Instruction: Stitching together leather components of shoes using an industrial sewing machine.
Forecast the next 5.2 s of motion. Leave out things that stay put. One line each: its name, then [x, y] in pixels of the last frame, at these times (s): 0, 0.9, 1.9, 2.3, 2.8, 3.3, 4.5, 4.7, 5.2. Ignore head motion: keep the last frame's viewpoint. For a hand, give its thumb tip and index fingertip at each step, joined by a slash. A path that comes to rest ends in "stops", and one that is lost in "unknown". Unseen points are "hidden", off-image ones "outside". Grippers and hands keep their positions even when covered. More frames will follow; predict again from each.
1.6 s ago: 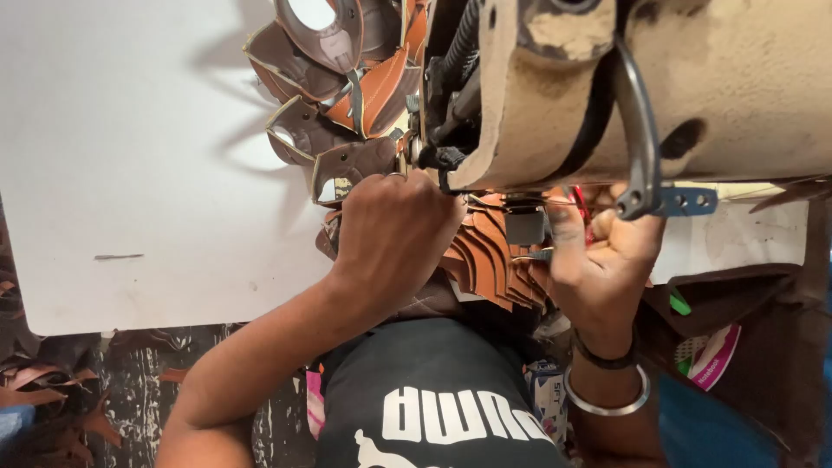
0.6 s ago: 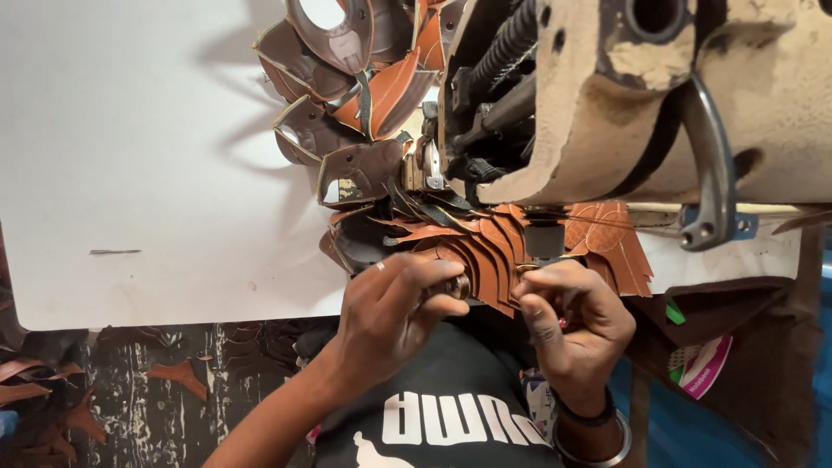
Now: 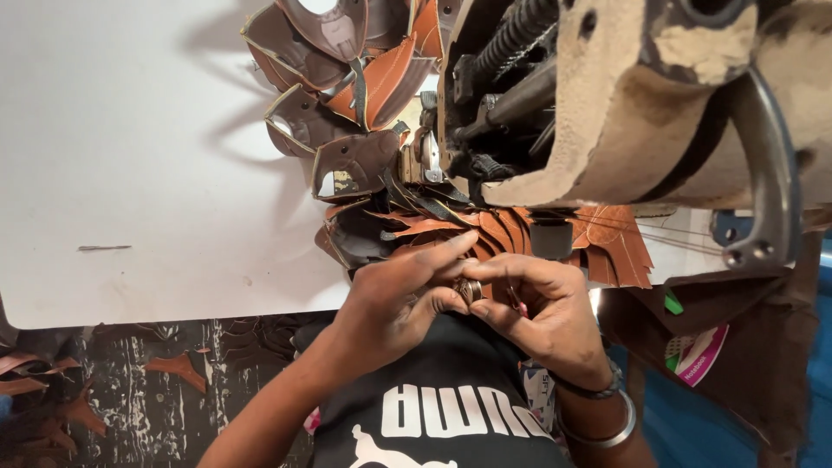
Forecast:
red thread snips: [517, 306] [543, 266] [499, 295] [512, 288] [478, 246] [462, 258] hidden hidden [424, 323]
small metal bobbin: [468, 289] [506, 253] [460, 273] [473, 280] [458, 234] [438, 252] hidden hidden hidden
left hand: [453, 289]/[469, 235] [95, 217]/[110, 230] [455, 250]/[461, 247] [432, 281]/[443, 276] [424, 277]/[415, 277] [368, 236]/[389, 245] [434, 222]/[433, 206] [475, 228]/[476, 214] [307, 298]/[313, 286]
right hand: [479, 303]/[472, 271] [506, 270]/[512, 243] [462, 288]/[469, 267] [481, 287]/[473, 269] [470, 245]/[463, 211] [437, 264]/[437, 237] [502, 232]/[501, 195] [521, 235]/[509, 206] [414, 262]/[382, 238]

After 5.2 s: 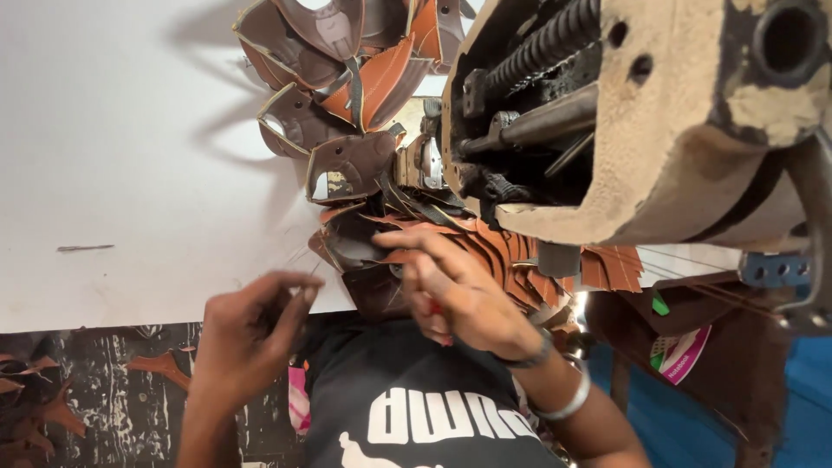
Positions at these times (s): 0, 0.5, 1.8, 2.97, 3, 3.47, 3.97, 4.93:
red thread snips: [439, 325] hidden hidden hidden hidden [643, 216] stops
tan leather sandal upper: hidden hidden hidden hidden hidden hidden [364, 238] [340, 201]
left hand: [309, 295]/[315, 283] [412, 399]/[422, 393] [483, 325]/[492, 311] [455, 311]/[462, 296] [459, 308]/[467, 291] [281, 246]/[277, 237] [352, 248]/[349, 243] [336, 189]/[336, 170]
right hand: [421, 260]/[387, 235] [442, 424]/[412, 361] [573, 370]/[566, 379] [495, 313]/[504, 275] [474, 320]/[483, 275] [541, 183]/[540, 167] [501, 203]/[504, 177] [514, 178]/[447, 169]

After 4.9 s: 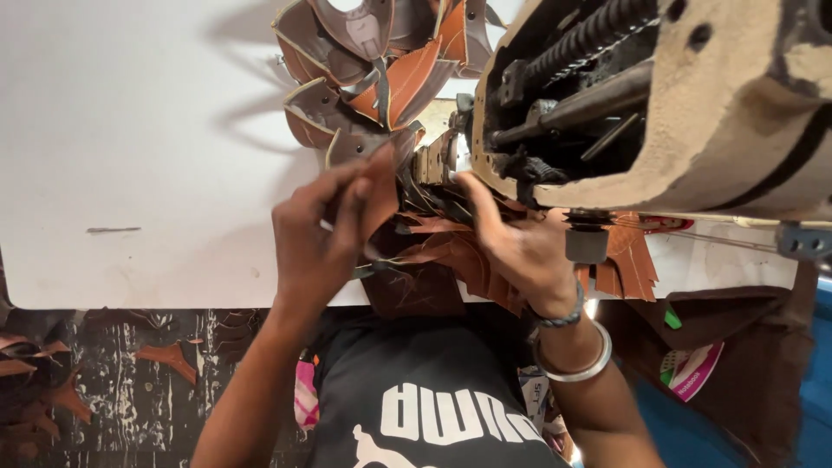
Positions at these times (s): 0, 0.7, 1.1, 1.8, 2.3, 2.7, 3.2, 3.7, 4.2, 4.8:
tan leather sandal upper: [377, 192] [438, 197] [436, 197] [432, 174] [421, 142] [427, 135] stops
tan leather sandal upper: hidden hidden hidden hidden hidden hidden [482, 349] [429, 246] [362, 145] [358, 93]
left hand: [368, 182]/[367, 164] [432, 175]/[440, 153] [426, 179]/[434, 156] [431, 133]/[435, 116] [426, 186]/[412, 100] [436, 214]/[440, 194] [499, 276]/[499, 235] [374, 233]/[444, 244] [402, 203]/[395, 195] [429, 173]/[397, 136]
right hand: [534, 183]/[471, 170] [531, 202]/[520, 206] [524, 199]/[522, 202] [488, 204]/[499, 205] [603, 197]/[642, 163] [561, 245]/[575, 237] [539, 418]/[538, 382] [544, 305]/[555, 285] [442, 281]/[461, 219] [446, 231]/[450, 207]

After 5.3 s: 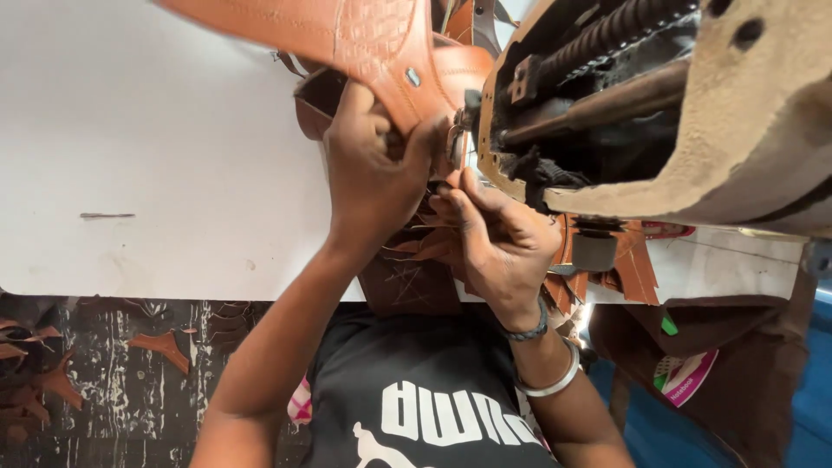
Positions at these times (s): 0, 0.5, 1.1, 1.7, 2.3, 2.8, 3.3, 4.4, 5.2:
tan leather sandal upper: [377, 32] [348, 27] [379, 219] [416, 169] [436, 189] [453, 142] [434, 112] stops
tan leather sandal upper: hidden hidden hidden hidden hidden hidden hidden [360, 107] [367, 33]
left hand: [442, 119]/[414, 90] [424, 91]/[395, 65] [407, 209]/[452, 225] [451, 267]/[453, 243] [432, 165]/[423, 183] [443, 107]/[436, 128] [424, 180]/[414, 166] [424, 181]/[403, 155] [434, 112]/[400, 71]
right hand: [459, 196]/[461, 174] [427, 240]/[419, 224] [390, 319]/[381, 272] [464, 252]/[445, 249] [434, 237]/[429, 241] [438, 220]/[428, 195] [585, 270]/[589, 247] [450, 232]/[464, 205] [445, 219]/[452, 189]

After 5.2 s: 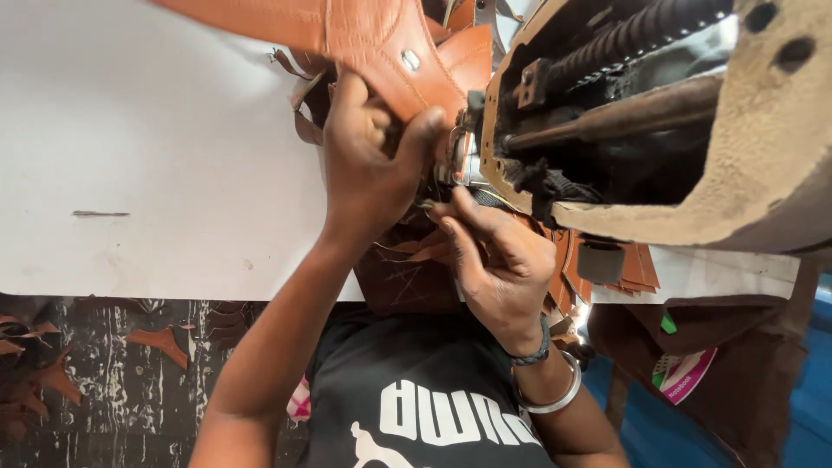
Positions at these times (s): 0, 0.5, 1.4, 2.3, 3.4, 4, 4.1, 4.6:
tan leather sandal upper: [370, 29] [314, 176] [371, 52] [394, 220] [448, 212] [452, 186] [458, 174] [439, 137]
left hand: [438, 111]/[403, 69] [417, 182]/[417, 158] [442, 145]/[425, 101] [490, 302]/[486, 306] [438, 176]/[414, 199] [443, 147]/[431, 167] [450, 129]/[433, 153] [457, 172]/[443, 149]
right hand: [448, 220]/[456, 189] [385, 301]/[381, 266] [456, 305]/[453, 274] [433, 323]/[399, 265] [435, 257]/[423, 248] [432, 248]/[432, 223] [430, 242]/[430, 206] [569, 216]/[572, 212]

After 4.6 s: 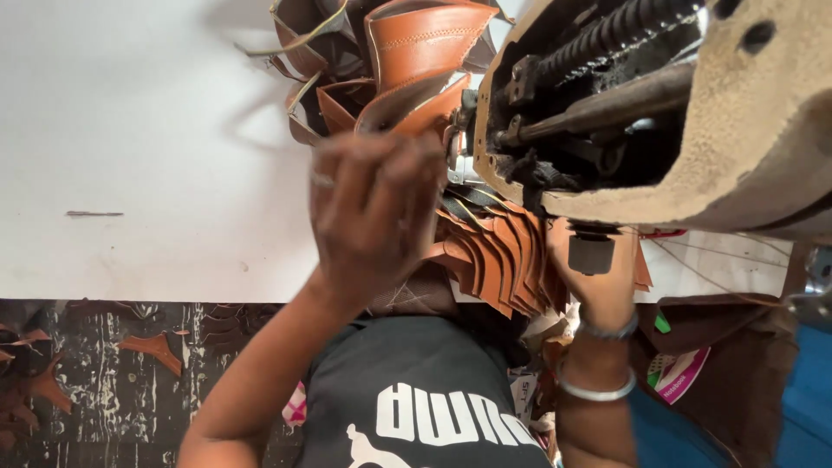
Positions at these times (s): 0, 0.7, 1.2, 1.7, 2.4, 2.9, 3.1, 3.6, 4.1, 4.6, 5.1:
tan leather sandal upper: hidden hidden [472, 316] [352, 160] [366, 72] [380, 31] [364, 26] [352, 38] [346, 38] [306, 151] [400, 183]
left hand: [447, 168]/[432, 146] [476, 310]/[474, 285] [442, 326]/[439, 316] [408, 261]/[406, 226] [421, 167]/[410, 139] [437, 109]/[425, 94] [430, 105]/[415, 86] [423, 112]/[398, 79] [423, 111]/[398, 85] [391, 157]/[410, 156] [436, 296]/[429, 266]
right hand: [561, 213]/[563, 209] [451, 293]/[474, 290] [479, 318]/[501, 284] [475, 250]/[481, 228] [444, 227]/[453, 187] [459, 206]/[459, 174] [450, 224]/[446, 192] [388, 281]/[373, 261] [390, 280]/[375, 262] [373, 311]/[366, 264] [428, 313]/[411, 287]

